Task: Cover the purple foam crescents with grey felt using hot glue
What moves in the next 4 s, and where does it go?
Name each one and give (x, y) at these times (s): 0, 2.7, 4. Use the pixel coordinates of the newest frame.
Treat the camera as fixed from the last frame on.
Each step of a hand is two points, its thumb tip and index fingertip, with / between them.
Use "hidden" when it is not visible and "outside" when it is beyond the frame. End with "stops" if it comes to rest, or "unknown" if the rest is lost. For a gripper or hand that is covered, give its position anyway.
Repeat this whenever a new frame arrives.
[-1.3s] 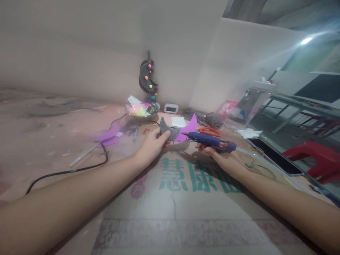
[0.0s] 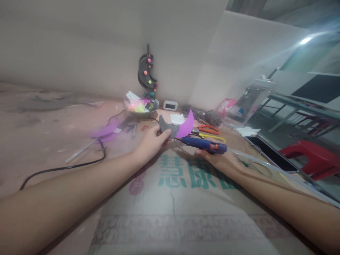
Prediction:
blue hot glue gun: (202, 144) (210, 138) hidden
right hand: (196, 150)/(201, 150) (200, 142)/(201, 144) unknown

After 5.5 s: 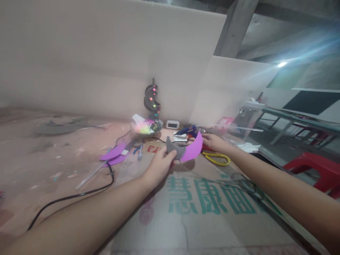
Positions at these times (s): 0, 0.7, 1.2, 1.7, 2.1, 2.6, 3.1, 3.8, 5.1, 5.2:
purple foam crescent partly covered in grey: (185, 154) (187, 156) (187, 155) (185, 155) (183, 149) (186, 153) (193, 164) (195, 171) (192, 161) (193, 162)
left hand: (178, 151)/(176, 155) (181, 153)/(177, 157) (180, 152)/(176, 158) (179, 152)/(176, 158) (179, 151)/(176, 155) (182, 155)/(179, 159) (184, 161)/(185, 163) (184, 165)/(188, 165) (182, 158)/(179, 163) (182, 158)/(181, 162)
right hand: (197, 139)/(195, 137) (182, 134)/(184, 135) (187, 139)/(189, 138) unknown

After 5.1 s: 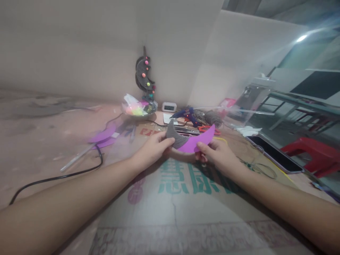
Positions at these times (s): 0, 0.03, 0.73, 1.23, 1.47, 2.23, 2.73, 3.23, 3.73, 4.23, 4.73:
purple foam crescent partly covered in grey: (186, 143) (188, 145) (194, 143) (195, 144) (196, 144) (195, 144) (188, 141) (190, 151) (190, 147) (188, 162) (187, 167)
left hand: (176, 141)/(173, 146) (176, 141)/(175, 145) (180, 150)/(184, 140) (180, 151)/(184, 144) (179, 150)/(184, 144) (177, 141)/(176, 128) (173, 134)/(169, 143) (178, 138)/(175, 145) (177, 136)/(172, 146) (181, 144)/(174, 152) (185, 148)/(177, 156)
right hand: (195, 143)/(198, 154) (195, 143)/(197, 155) (197, 142)/(195, 152) (193, 149)/(189, 162) (193, 150)/(189, 163) (191, 149)/(190, 161) (195, 154)/(196, 148) (195, 145)/(190, 144) (197, 147)/(192, 139) (193, 152)/(191, 152) (188, 165)/(194, 166)

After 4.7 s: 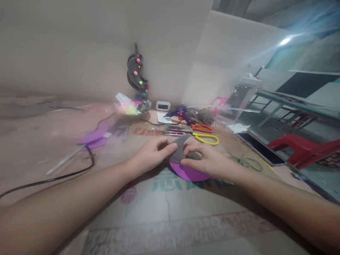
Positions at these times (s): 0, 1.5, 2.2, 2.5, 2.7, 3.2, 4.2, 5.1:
right hand: (181, 162)/(187, 163) (181, 161)/(186, 161) (183, 152)/(187, 162) (180, 158)/(183, 160) (182, 154)/(185, 161) (179, 158)/(183, 161) (180, 154)/(183, 160) (179, 156)/(182, 160)

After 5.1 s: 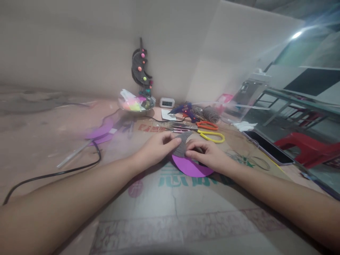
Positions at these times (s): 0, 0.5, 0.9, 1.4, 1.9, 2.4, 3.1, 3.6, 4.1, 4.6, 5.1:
smartphone: (267, 147) (267, 147) (267, 147) (267, 147) (267, 147) (267, 147) (267, 147) (264, 143) (262, 141) (270, 137) (244, 143)
right hand: (185, 153)/(187, 157) (189, 145)/(187, 153) (184, 155)/(187, 157) (187, 150)/(192, 159) (187, 147)/(190, 155) (192, 142)/(193, 150) (189, 147)/(188, 154) (249, 133)/(245, 126) (260, 151)/(263, 140) (270, 144)/(276, 135) (244, 152)/(245, 137)

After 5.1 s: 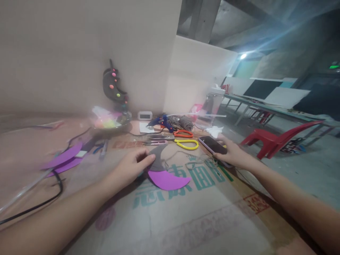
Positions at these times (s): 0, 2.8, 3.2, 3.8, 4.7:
purple foam crescent partly covered in grey: (159, 172) (157, 174) (157, 172) (154, 155) (157, 167)
smartphone: (212, 146) (226, 143) stops
left hand: (156, 155)/(148, 164) (154, 159)/(148, 169) (153, 156)/(148, 166) (145, 142)/(142, 152) (153, 150)/(150, 158)
right hand: (215, 153)/(214, 139) (228, 152)/(234, 137) (229, 146)/(233, 137) (168, 147)/(167, 146) (167, 156)/(159, 155)

